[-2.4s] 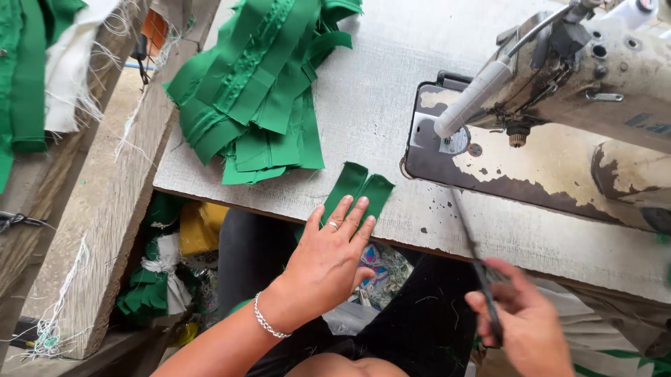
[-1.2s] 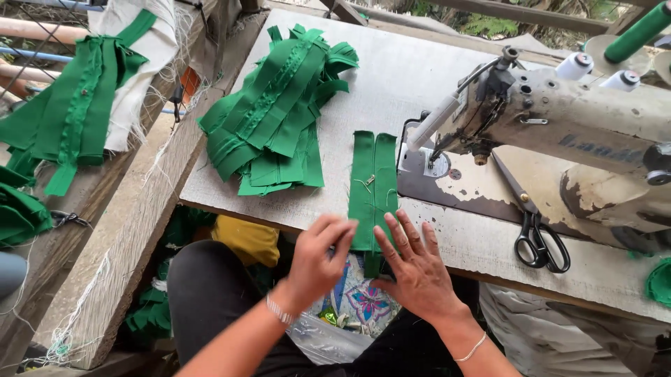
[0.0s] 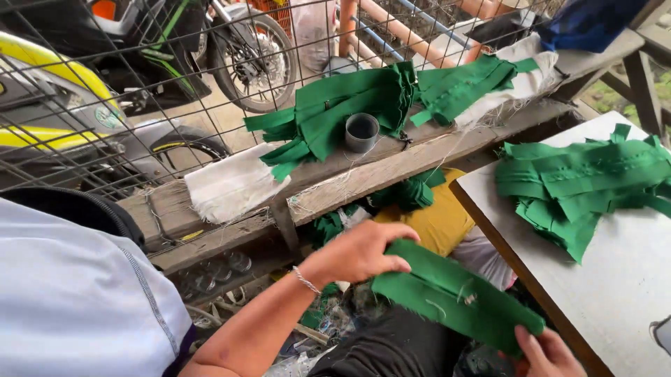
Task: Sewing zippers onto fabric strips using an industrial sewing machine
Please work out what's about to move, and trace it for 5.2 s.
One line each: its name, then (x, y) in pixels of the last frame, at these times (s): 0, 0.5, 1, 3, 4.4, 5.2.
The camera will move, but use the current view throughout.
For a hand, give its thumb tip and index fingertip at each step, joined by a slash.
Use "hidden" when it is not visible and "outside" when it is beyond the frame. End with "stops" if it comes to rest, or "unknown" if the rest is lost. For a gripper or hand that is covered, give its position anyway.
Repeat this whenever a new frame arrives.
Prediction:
green fabric zipper strip: (456, 296) (370, 123) (340, 98) hidden hidden hidden
green fabric zipper strip: hidden hidden hidden hidden (600, 168) (577, 364)
left hand: (410, 270)/(419, 244) (290, 136)/(284, 114) (356, 132)/(354, 105) (357, 148)/(348, 144) (365, 118)/(363, 124) (600, 297)/(598, 304)
right hand: (517, 329)/(520, 323) (446, 114)/(451, 111) (387, 97)/(388, 93) outside (579, 175)/(571, 181) outside

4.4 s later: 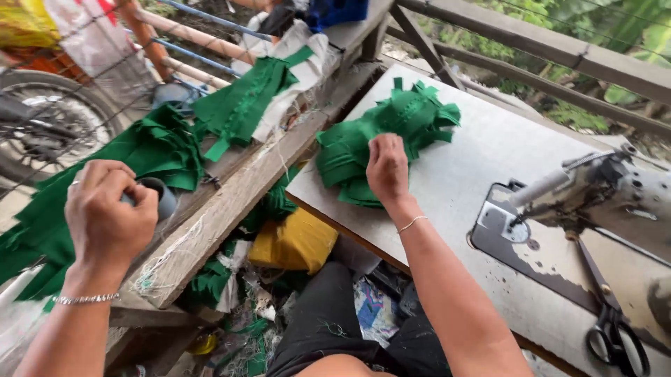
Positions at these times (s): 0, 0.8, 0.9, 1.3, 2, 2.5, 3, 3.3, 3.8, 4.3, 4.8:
green fabric zipper strip: (390, 131) (439, 305) (439, 290) (413, 284) (433, 307) (422, 309) (400, 308) (385, 320) (372, 309) (366, 293) (359, 297)
left hand: (137, 190)/(138, 198) (428, 245)/(429, 252) (430, 247)/(430, 254) (407, 297)/(407, 293) (405, 330)/(404, 319) (402, 335)/(395, 309) (399, 314)/(398, 297) (395, 303)/(391, 302) (381, 281)/(378, 278) (376, 281)/(377, 280) (388, 291)/(386, 286)
right hand: (378, 143)/(376, 150) outside outside/(464, 375) (414, 301)/(412, 292) (443, 302)/(438, 295) (430, 302)/(429, 302) (405, 313)/(400, 314) (392, 322)/(395, 319) (422, 291)/(416, 300) (398, 290)/(388, 284) (396, 285)/(394, 289)

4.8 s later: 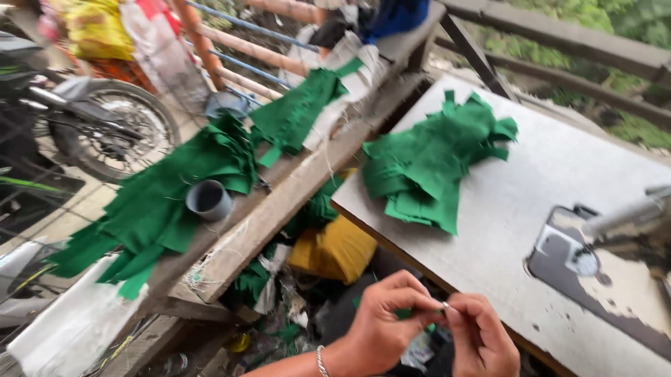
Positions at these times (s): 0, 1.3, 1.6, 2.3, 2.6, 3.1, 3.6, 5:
green fabric zipper strip: (411, 316) (426, 343) (425, 332) (448, 335) (446, 337) (425, 329) (427, 347) (417, 370)
small metal zipper slider: (445, 306) hidden (457, 330) hidden hidden hidden (460, 329) (463, 342)
left hand: (444, 314)/(443, 309) (446, 336)/(437, 335) (440, 335)/(434, 334) (450, 337)/(453, 335) (454, 342)/(453, 338) (455, 334)/(456, 330) (450, 334)/(449, 339) (452, 348)/(446, 355)

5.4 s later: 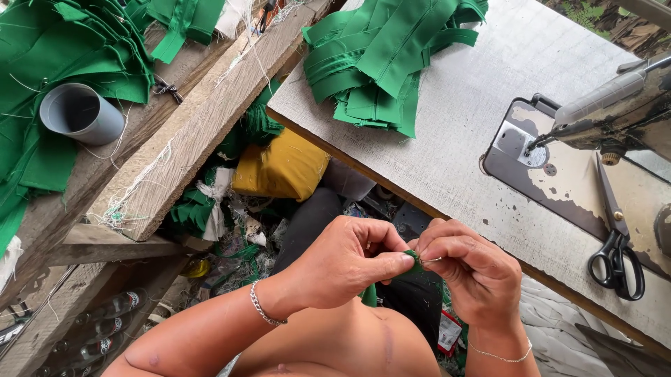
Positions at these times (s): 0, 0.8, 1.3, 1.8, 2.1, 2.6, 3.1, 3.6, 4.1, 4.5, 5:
green fabric zipper strip: (371, 293) (378, 293) (383, 274) (392, 245) (393, 265) (403, 267) (401, 269) (401, 252) (386, 315) (387, 341) (388, 277)
small metal zipper slider: (427, 260) (423, 262) (417, 239) (414, 239) (411, 240) (406, 242) (405, 232) (417, 243) (415, 293) (413, 306) (416, 224)
left hand: (412, 260)/(402, 268) (414, 262)/(404, 272) (407, 244)/(409, 247) (406, 242)/(411, 239) (403, 225)/(399, 239) (404, 237)/(410, 238) (409, 238)/(414, 237) (422, 246)/(430, 240) (420, 299)/(424, 300) (419, 322)/(417, 323) (415, 223)/(418, 219)
right hand: (431, 262)/(425, 260) (427, 262)/(424, 260) (431, 244)/(420, 229) (420, 247)/(421, 239) (398, 238)/(395, 209) (419, 249)/(416, 242) (423, 243)/(424, 238) (432, 247)/(433, 248) (429, 279)/(434, 270) (422, 297)/(434, 272) (430, 225)/(433, 221)

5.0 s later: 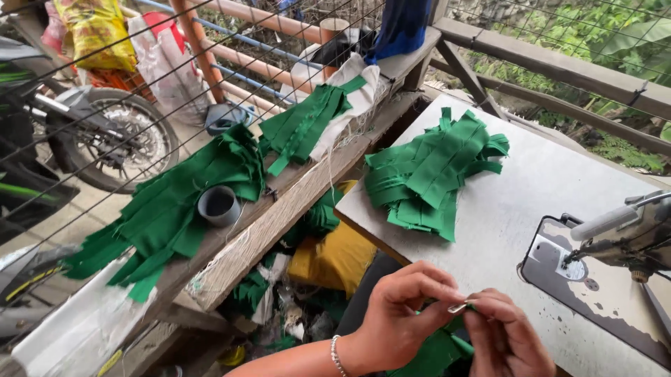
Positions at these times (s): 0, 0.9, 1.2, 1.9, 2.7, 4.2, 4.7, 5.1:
green fabric zipper strip: (438, 351) (541, 314) (547, 313) (550, 315) (554, 314) (546, 314) (547, 315) (554, 314)
small metal zipper slider: (459, 307) (551, 275) (552, 278) (557, 282) (559, 287) (554, 286) (559, 290) (555, 292)
left hand: (459, 305)/(460, 300) (548, 278)/(550, 273) (556, 280)/(557, 276) (561, 285)/(566, 281) (564, 285)/(573, 283) (547, 280)/(559, 281) (550, 284)/(560, 285) (556, 285)/(561, 289)
right hand: (471, 310)/(473, 308) (565, 284)/(559, 284) (569, 288)/(559, 286) (571, 291)/(565, 293) (569, 301)/(564, 296) (568, 290)/(560, 293) (567, 291)/(566, 295) (563, 299)/(559, 297)

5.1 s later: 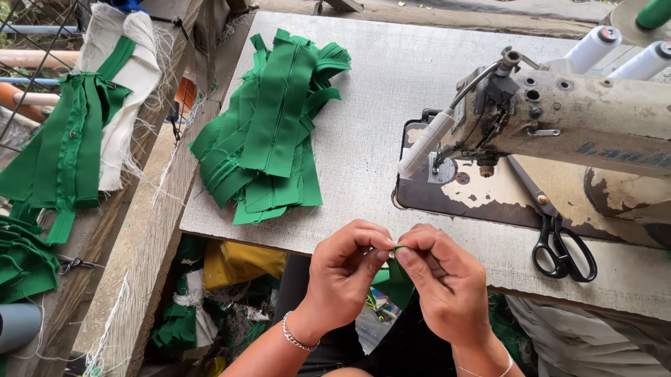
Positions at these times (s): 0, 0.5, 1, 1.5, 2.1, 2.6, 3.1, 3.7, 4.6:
green fabric zipper strip: (394, 281) (387, 285) (393, 290) (393, 290) (389, 292) (380, 292) (362, 254) (335, 171) (336, 185)
small metal zipper slider: (391, 253) (395, 253) (403, 256) (402, 254) (393, 248) (387, 240) hidden hidden (351, 281)
left hand: (386, 249)/(392, 251) (388, 246)/(393, 246) (395, 249)/(398, 249) (396, 247)/(400, 246) (387, 241)/(392, 241) (383, 244)/(381, 220) (337, 218)/(337, 205) (329, 264)/(318, 258) (340, 274)/(334, 268)
right hand: (404, 254)/(400, 253) (401, 252)/(400, 241) (407, 253)/(405, 248) (409, 247)/(404, 245) (401, 239)/(397, 237) (394, 235)/(391, 228) (392, 250)/(385, 244) (344, 211)/(308, 192) (359, 285)/(353, 279)

